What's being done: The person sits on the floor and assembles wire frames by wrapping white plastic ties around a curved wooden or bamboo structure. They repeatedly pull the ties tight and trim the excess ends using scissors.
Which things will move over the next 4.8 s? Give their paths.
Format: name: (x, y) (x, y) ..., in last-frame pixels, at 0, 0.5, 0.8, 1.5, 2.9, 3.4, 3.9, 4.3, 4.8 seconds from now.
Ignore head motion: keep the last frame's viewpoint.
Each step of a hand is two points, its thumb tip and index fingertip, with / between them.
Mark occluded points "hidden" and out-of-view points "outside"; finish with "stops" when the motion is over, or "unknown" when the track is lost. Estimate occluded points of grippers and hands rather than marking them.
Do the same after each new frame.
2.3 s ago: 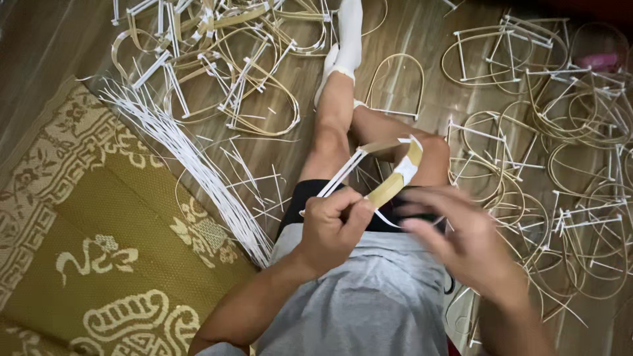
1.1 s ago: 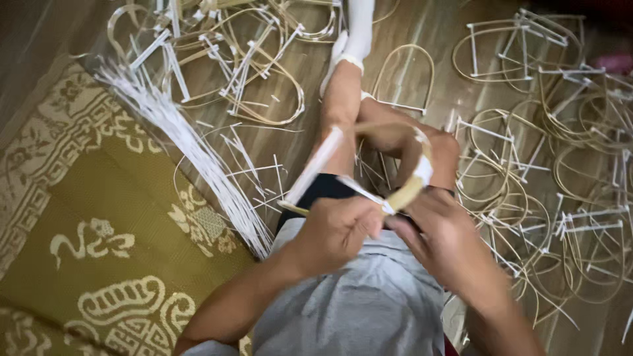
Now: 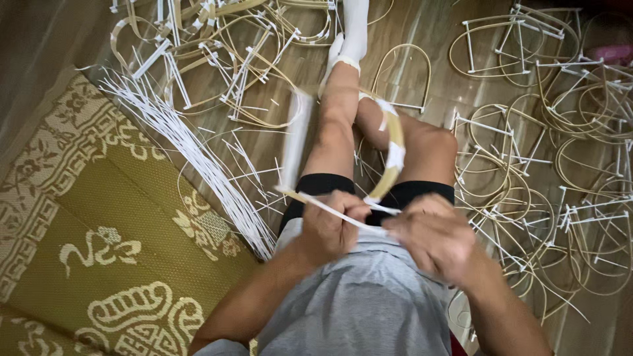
curved bamboo frame with white bindings: (388, 173) (365, 159) (339, 147) (380, 186) (393, 174) (380, 184) (331, 143) (315, 150) (360, 203)
long white plastic tie: (346, 218) (351, 197) (427, 138) (375, 223) (378, 194) (394, 192) (435, 159) (450, 158) (357, 252)
left hand: (366, 206)/(359, 209) (349, 179)/(343, 196) (327, 169)/(321, 186) (368, 214)/(348, 223) (371, 210)/(372, 201) (359, 215)/(357, 226) (313, 173)/(313, 189) (299, 177)/(295, 193) (341, 229)/(327, 235)
right hand: (388, 233)/(384, 220) (389, 220)/(384, 215) (498, 186)/(492, 185) (382, 231)/(377, 224) (389, 235)/(387, 226) (396, 212)/(393, 216) (438, 193)/(427, 195) (531, 211)/(540, 212) (365, 250)/(358, 244)

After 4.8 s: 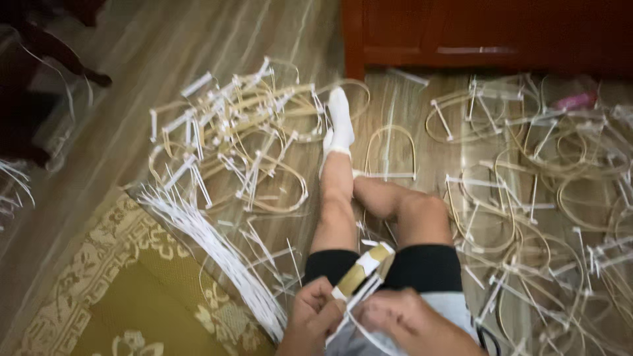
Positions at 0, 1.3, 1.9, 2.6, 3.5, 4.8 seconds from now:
curved bamboo frame with white bindings: (358, 274) (406, 282) (392, 234) (323, 254) (320, 267) (347, 322)
long white plastic tie: (358, 321) (345, 264) (346, 271) (314, 271) (299, 282) (292, 302)
left hand: (344, 301)/(332, 308) (374, 308)/(376, 327) (366, 287)/(371, 288) (304, 279)/(308, 300) (297, 286)/(305, 296) (355, 278)/(350, 255)
right hand: (364, 318)/(358, 313) (341, 248)/(337, 239) (364, 301)/(364, 287) (341, 284)/(340, 285) (331, 288)/(331, 287) (357, 269)/(347, 263)

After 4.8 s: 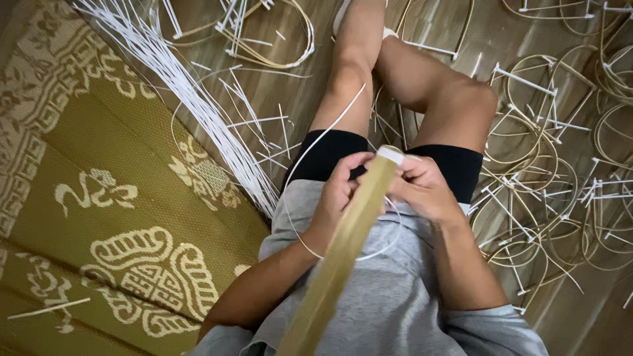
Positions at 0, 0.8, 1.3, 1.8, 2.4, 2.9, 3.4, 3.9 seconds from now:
curved bamboo frame with white bindings: (351, 232) (363, 240) (328, 224) (321, 227) (314, 227) (310, 226) (306, 225) (300, 225)
long white plastic tie: (289, 198) (279, 197) (285, 190) (269, 209) (252, 229) (284, 205) (280, 209) (277, 210)
left hand: (374, 188)/(373, 157) (386, 213)/(380, 210) (344, 191)/(345, 183) unknown
right hand: (379, 178)/(367, 167) (393, 190)/(384, 176) (397, 193)/(384, 173) (392, 192)/(380, 173) (391, 195)/(378, 172) (398, 198)/(385, 174) (396, 199)/(385, 178) (391, 196)/(380, 177)

